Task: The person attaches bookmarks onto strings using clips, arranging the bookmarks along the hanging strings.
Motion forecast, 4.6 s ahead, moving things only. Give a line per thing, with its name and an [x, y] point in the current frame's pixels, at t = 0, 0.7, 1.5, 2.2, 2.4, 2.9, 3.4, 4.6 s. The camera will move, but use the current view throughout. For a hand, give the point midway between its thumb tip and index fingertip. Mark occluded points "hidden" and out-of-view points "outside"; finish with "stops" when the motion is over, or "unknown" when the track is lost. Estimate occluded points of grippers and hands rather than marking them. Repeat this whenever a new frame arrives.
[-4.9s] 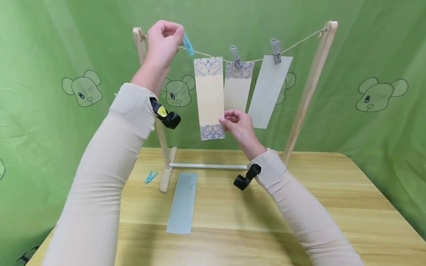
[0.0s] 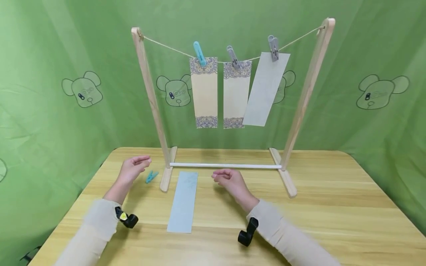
light blue bookmark: [183, 201] [183, 202] [175, 201] [174, 201] [174, 201] [175, 201] [188, 194] [188, 131]
turquoise clothespin: [151, 177] [151, 177] [153, 174] [154, 173] [154, 173] [152, 172] [146, 175] [157, 92]
left hand: [161, 158] [161, 171] [163, 172] [166, 173] [167, 173] [167, 172] [160, 164] [166, 84]
right hand: [224, 175] [205, 191] [196, 189] [196, 190] [196, 190] [196, 188] [207, 182] [209, 126]

